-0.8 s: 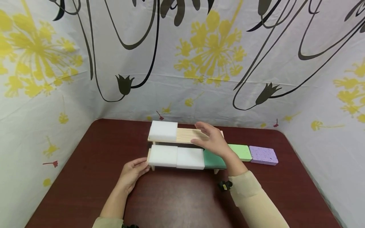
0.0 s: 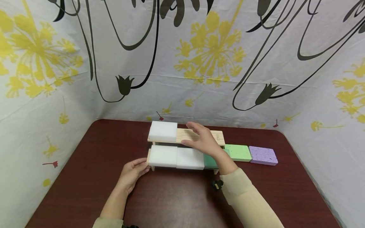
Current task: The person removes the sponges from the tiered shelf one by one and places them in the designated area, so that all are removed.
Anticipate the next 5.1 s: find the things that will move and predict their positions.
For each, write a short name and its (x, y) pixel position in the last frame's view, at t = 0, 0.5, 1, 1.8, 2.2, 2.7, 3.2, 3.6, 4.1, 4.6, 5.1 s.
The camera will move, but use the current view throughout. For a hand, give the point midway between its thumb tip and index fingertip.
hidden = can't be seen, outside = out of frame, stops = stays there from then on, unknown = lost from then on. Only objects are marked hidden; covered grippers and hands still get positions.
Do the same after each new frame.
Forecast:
white rectangular sponge: (163, 131) (163, 131) (163, 131) (163, 131) (163, 130) (170, 132) (180, 134) (187, 136) (196, 140) (203, 143) (209, 145)
right hand: (187, 132) (182, 132) (179, 130) (175, 130) (175, 129) (182, 131) (192, 134) (199, 137) (207, 141) (214, 145) (220, 147)

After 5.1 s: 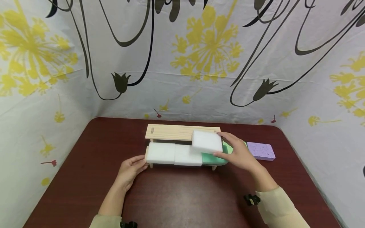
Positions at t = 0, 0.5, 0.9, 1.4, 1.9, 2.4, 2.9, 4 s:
white rectangular sponge: (207, 142) (215, 144) (221, 147) (227, 149) (235, 152) (244, 155) (249, 158) (239, 163)
right hand: (218, 144) (226, 146) (232, 149) (238, 152) (248, 154) (255, 158) (261, 161) (250, 165)

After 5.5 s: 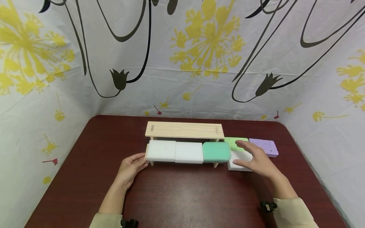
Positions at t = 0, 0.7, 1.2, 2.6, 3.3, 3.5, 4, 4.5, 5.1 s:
teal rounded sponge: (217, 152) (217, 152) (217, 151) (234, 154) (245, 156) (249, 157) (254, 158) (259, 158) (268, 160)
right hand: (238, 152) (231, 152) (227, 151) (246, 155) (257, 157) (261, 158) (266, 159) (270, 159) (280, 160)

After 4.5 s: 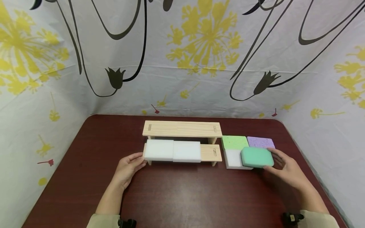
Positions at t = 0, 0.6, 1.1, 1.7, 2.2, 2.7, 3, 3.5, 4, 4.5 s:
teal rounded sponge: (257, 157) (266, 159) (272, 161) (265, 160) stops
right hand: (268, 158) (278, 158) (283, 159) (278, 159) (280, 159) (277, 154) (271, 154) (263, 153) (252, 152) (241, 153)

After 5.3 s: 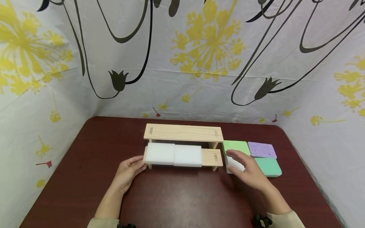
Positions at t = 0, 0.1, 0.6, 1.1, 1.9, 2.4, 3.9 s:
right hand: (230, 159) (229, 159) (223, 158) (220, 157) (213, 156) (209, 157) (199, 155)

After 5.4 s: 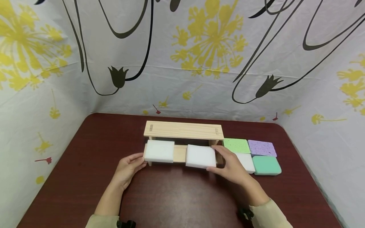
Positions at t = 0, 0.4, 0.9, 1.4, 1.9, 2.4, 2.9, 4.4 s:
white rectangular sponge: (201, 156) (209, 159) (215, 161) (220, 163) (224, 165) (229, 167) (234, 170) (246, 180)
right hand: (212, 157) (220, 161) (225, 163) (231, 165) (236, 167) (240, 169) (245, 172) (257, 180)

